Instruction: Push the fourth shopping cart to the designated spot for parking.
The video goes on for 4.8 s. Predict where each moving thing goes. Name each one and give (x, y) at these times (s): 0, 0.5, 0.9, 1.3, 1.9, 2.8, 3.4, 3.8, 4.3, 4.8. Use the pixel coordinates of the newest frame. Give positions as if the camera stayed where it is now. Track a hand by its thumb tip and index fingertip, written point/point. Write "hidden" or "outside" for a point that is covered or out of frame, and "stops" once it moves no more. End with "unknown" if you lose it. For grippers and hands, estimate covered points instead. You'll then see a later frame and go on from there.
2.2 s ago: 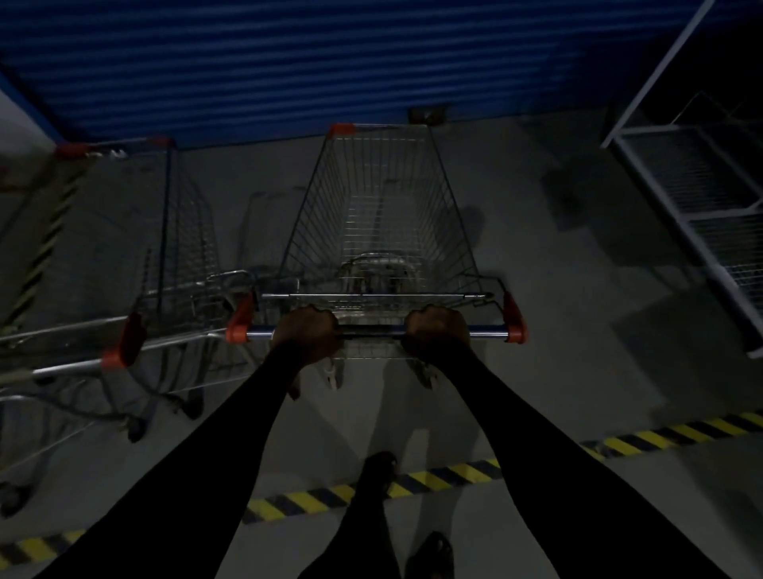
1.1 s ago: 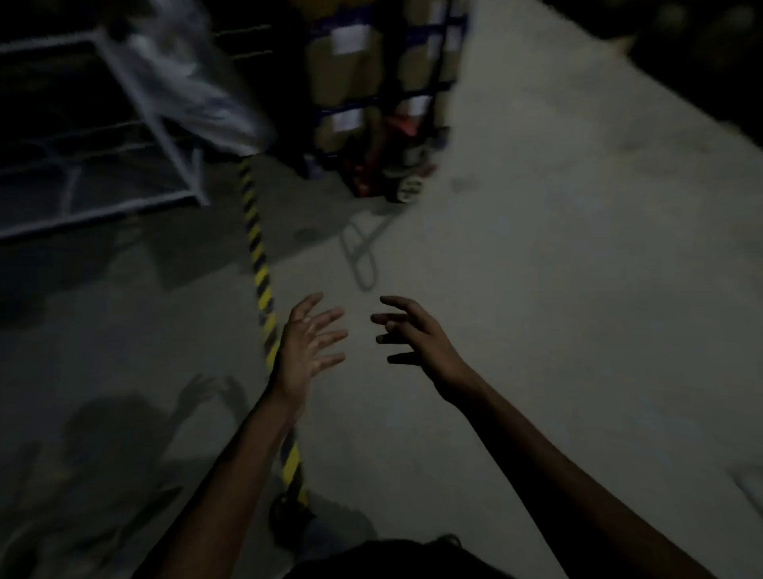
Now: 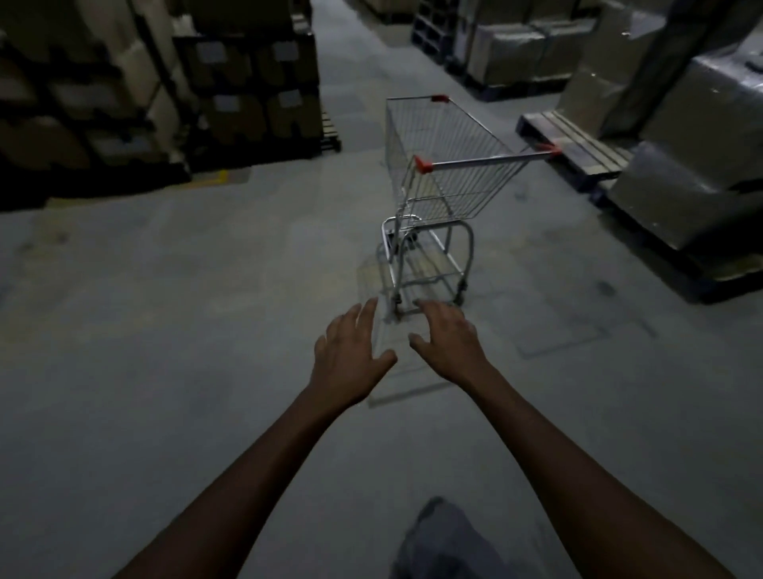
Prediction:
wire shopping cart with one red front corner: (441, 179) (441, 179) (468, 124) (464, 124) (473, 125) (542, 161) (611, 231) (655, 296) (658, 378) (560, 483)
left hand: (392, 347)/(368, 293) (481, 184)/(466, 150) (470, 178)/(457, 161) (464, 173)/(455, 173) (454, 173)/(448, 174) (479, 190)/(477, 190) (519, 239)/(519, 238) (547, 283)/(548, 280) (551, 320)/(558, 322) (507, 374)/(519, 381)
right hand: (410, 334)/(417, 299) (484, 184)/(489, 156) (496, 172)/(495, 160) (498, 167)/(498, 166) (497, 173)/(499, 172) (515, 213)/(523, 215) (545, 274)/(553, 281) (556, 326)/(563, 335) (521, 357)/(526, 369) (447, 403)/(445, 418)

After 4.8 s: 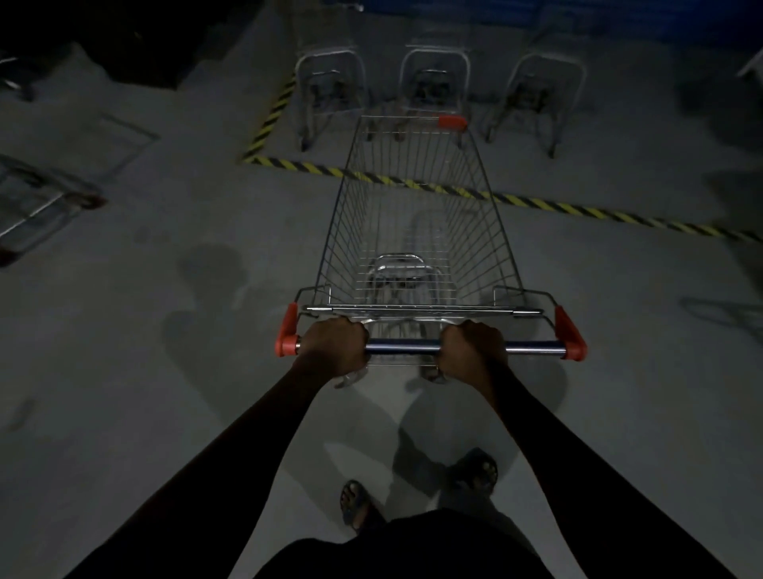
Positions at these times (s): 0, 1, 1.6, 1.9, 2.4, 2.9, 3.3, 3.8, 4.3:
wire shopping cart with one red front corner: (414, 245) (676, 200) (758, 132) outside outside outside outside outside outside
left hand: (366, 349)/(354, 341) (590, 276)/(575, 269) (677, 195)/(653, 196) (701, 170)/(683, 168) (744, 128)/(732, 127) outside/(750, 94) outside/(759, 55) outside/(755, 21) outside
right hand: (444, 352)/(450, 344) (667, 304)/(679, 301) (744, 213)/(757, 218) outside outside outside outside outside outside

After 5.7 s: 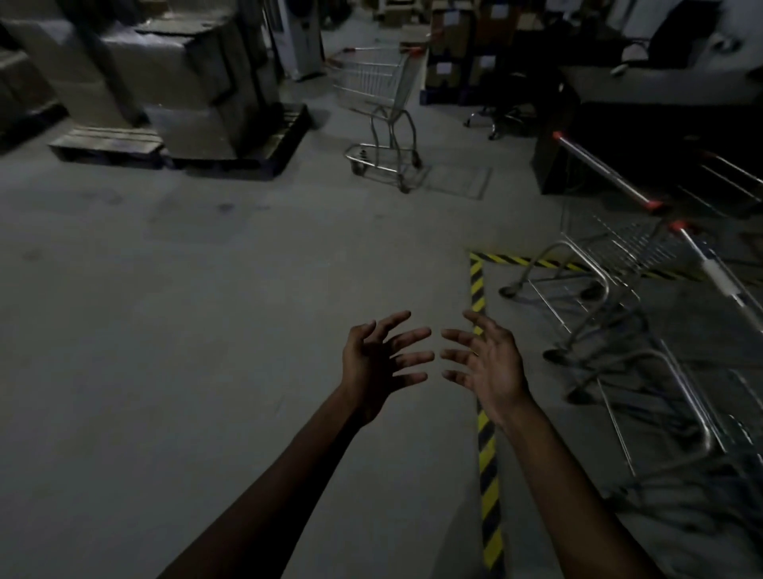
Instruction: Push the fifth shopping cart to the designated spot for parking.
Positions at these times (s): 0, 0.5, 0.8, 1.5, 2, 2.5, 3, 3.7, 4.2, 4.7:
wire shopping cart with two red front corners: (379, 101) (379, 101) (379, 101) (379, 101) (379, 101) (375, 101) (370, 104) (367, 110) (352, 117) (329, 132)
left hand: (381, 316)/(415, 311) (435, 144)/(443, 150) (436, 101)/(436, 104) (452, 52)/(438, 38) (451, 33)/(437, 24) (435, 47)/(426, 46) (430, 49)/(423, 53) (430, 54)/(426, 57) (419, 60)/(414, 63) (406, 68)/(402, 72)
right hand: (485, 311)/(459, 306) (475, 142)/(463, 147) (456, 93)/(451, 95) (450, 67)/(453, 53) (449, 46)/(447, 33) (440, 49)/(432, 38) (434, 45)/(431, 45) (434, 49)/(432, 50) (422, 52)/(421, 53) (406, 60)/(403, 61)

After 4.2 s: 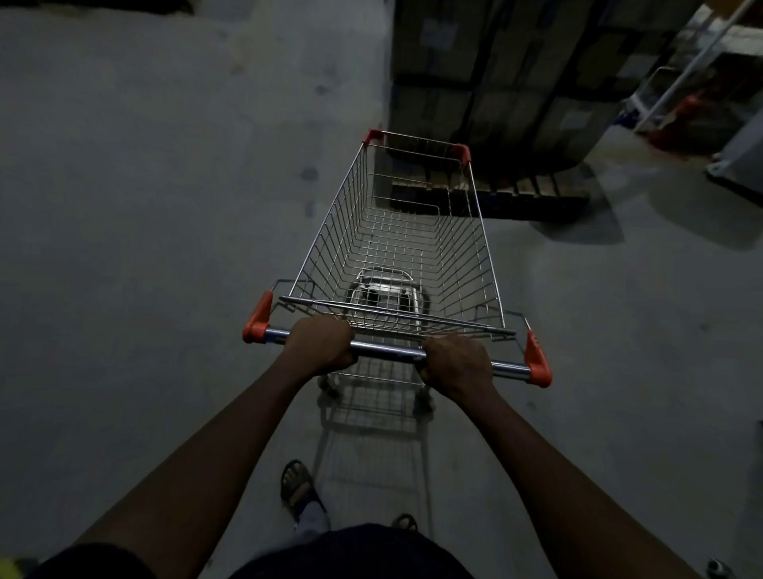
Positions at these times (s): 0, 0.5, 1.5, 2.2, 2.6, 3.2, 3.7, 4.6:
wire shopping cart with two red front corners: (399, 257) (317, 226) (143, 189) outside outside outside outside outside
left hand: (349, 350)/(340, 337) (258, 310)/(247, 302) (94, 220)/(83, 221) outside outside outside outside outside
right hand: (416, 358)/(431, 354) (327, 305)/(340, 298) (156, 191)/(167, 188) (24, 131)/(33, 128) outside outside outside outside

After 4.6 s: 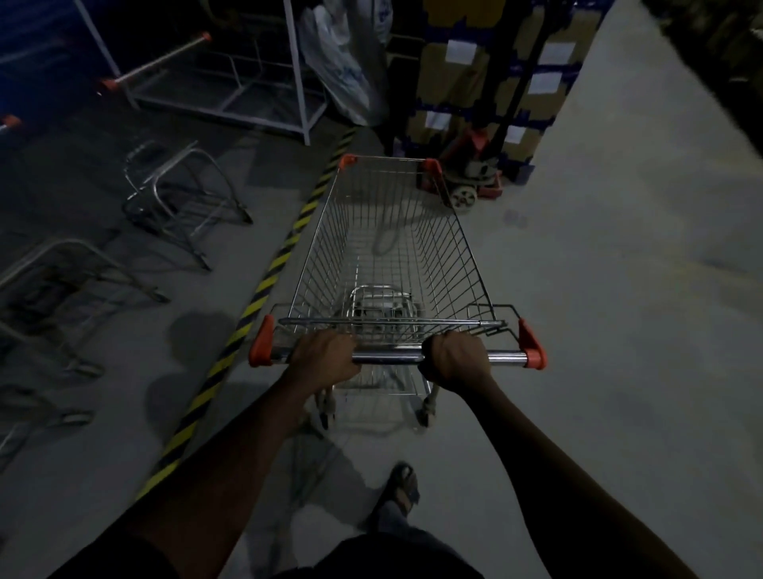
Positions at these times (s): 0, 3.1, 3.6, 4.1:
wire shopping cart with two red front corners: (387, 263) outside outside outside
left hand: (357, 360)/(351, 350) (256, 28)/(250, 29) unknown
right hand: (425, 356)/(438, 354) outside/(280, 13) unknown

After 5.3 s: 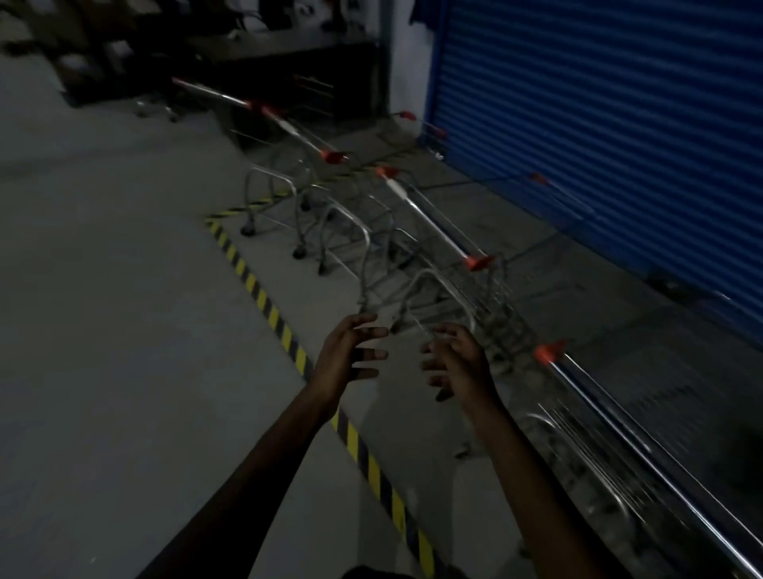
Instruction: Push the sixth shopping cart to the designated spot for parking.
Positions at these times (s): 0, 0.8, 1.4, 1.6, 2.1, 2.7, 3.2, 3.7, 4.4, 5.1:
wire shopping cart with red handle ends: (280, 149) (280, 149) (280, 149) (280, 149) (280, 149) (292, 135) (304, 132) (329, 126) (346, 124) (335, 129)
left hand: (366, 322)/(377, 316) (250, 175)/(235, 170) (184, 127)/(163, 103) (184, 110)/(169, 86) (192, 88)/(191, 65) (203, 100)/(203, 98) (222, 91)/(223, 92) (250, 87)/(250, 85) (271, 83)/(272, 82) (251, 83)/(253, 83)
right hand: (429, 341)/(430, 331) (262, 185)/(262, 172) (199, 126)/(203, 109) (198, 111)/(204, 96) (212, 98)/(222, 87) (224, 102)/(231, 104) (234, 98)/(239, 97) (267, 90)/(268, 89) (285, 83)/(292, 86) (261, 90)/(268, 94)

